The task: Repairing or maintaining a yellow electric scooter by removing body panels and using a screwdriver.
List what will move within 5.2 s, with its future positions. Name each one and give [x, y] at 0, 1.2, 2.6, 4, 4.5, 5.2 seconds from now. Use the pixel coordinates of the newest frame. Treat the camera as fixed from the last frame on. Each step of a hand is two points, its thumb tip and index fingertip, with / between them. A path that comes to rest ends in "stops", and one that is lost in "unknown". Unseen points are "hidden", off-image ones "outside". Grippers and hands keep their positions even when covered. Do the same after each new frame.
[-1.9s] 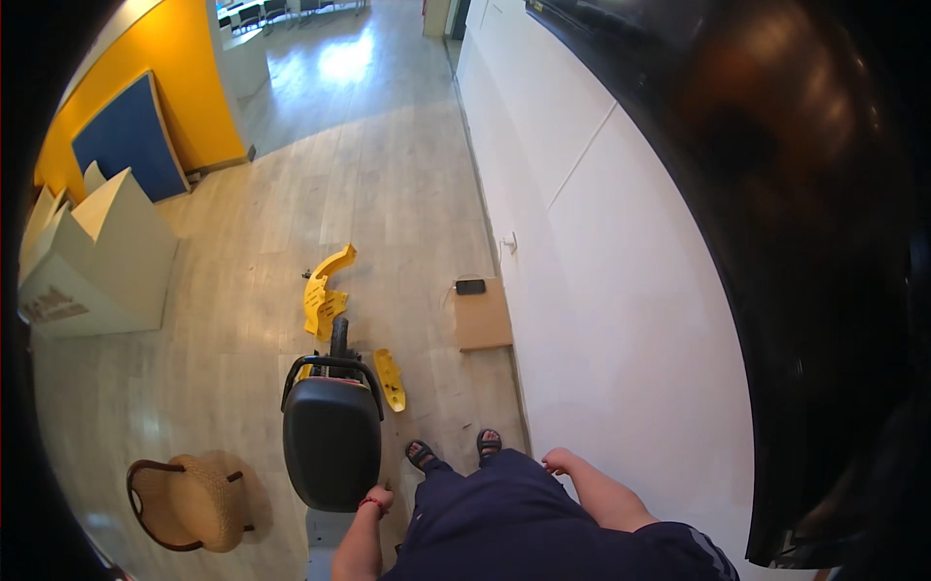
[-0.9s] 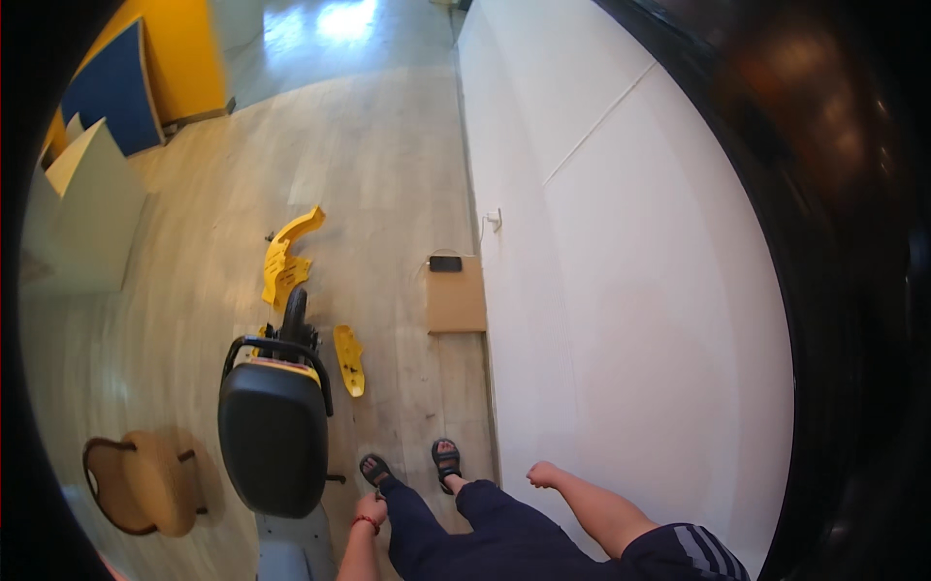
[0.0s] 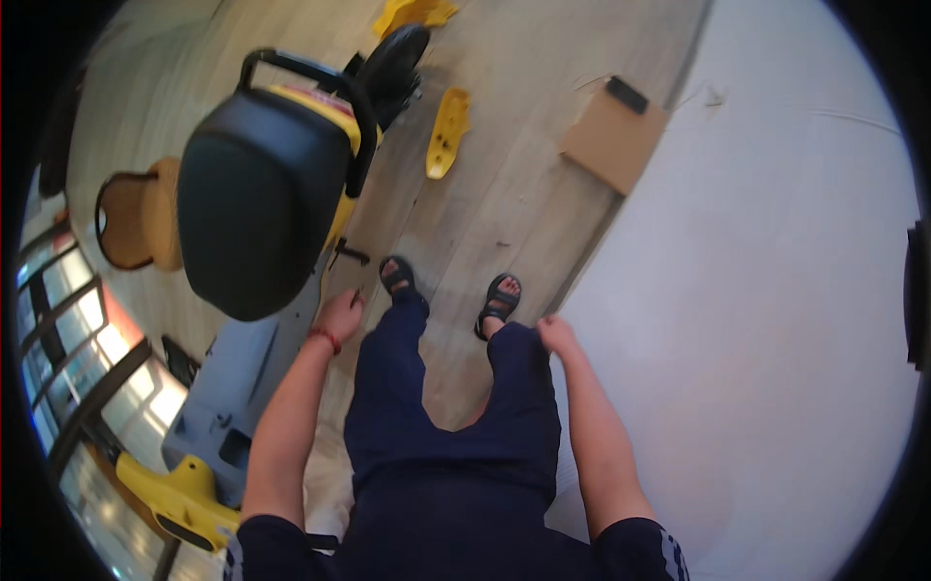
black-handled screwdriver: [356, 298] [452, 227] [465, 210] stops
small black screw: hidden [416, 202] [420, 200] [442, 194] [424, 205] [417, 206]
left hand: [361, 298]/[357, 299] [445, 207]/[455, 212] [418, 206]/[414, 205] [438, 199]/[438, 195] [419, 208]/[415, 205] [413, 211]/[411, 208]
right hand: [540, 321]/[544, 324] [458, 234]/[453, 233] [466, 220]/[466, 221] stops

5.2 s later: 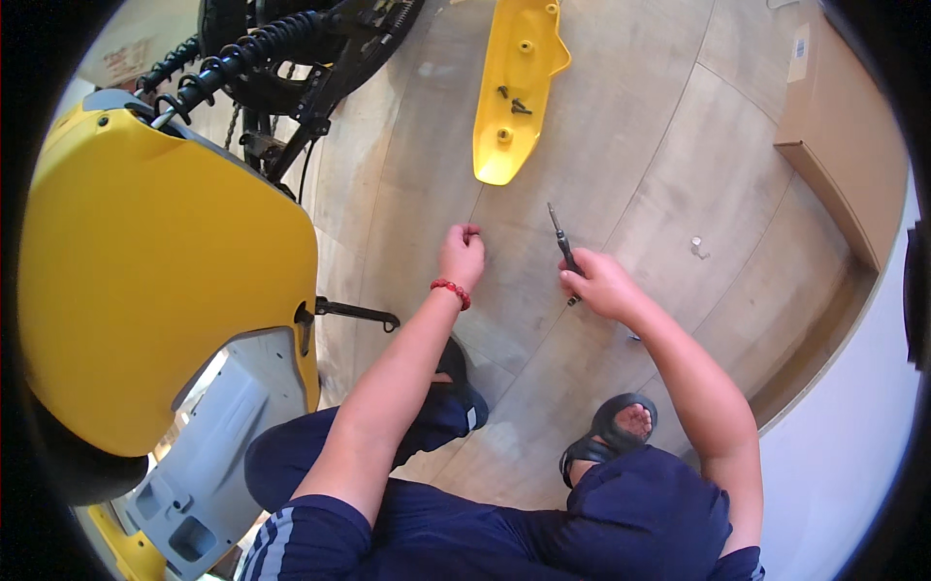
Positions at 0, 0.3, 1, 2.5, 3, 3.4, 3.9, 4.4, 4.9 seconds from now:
black-handled screwdriver: [564, 250] [565, 251] [568, 251] [560, 252] [559, 251] [568, 250] [570, 248] [569, 249] [599, 273]
left hand: [476, 239]/[475, 232] [472, 237]/[472, 231] [476, 240]/[479, 235] [479, 241]/[474, 235] [472, 240]/[471, 234] [482, 237]/[478, 235] [478, 236]/[479, 232] [480, 235]/[480, 231] [482, 272]/[473, 270]
right hand: [565, 275]/[568, 274] [564, 277]/[568, 275] [567, 277]/[570, 274] [560, 277]/[565, 275] [559, 275]/[563, 273] [565, 275]/[570, 274] [566, 273]/[569, 272] [565, 273]/[568, 272] [593, 296]/[590, 296]

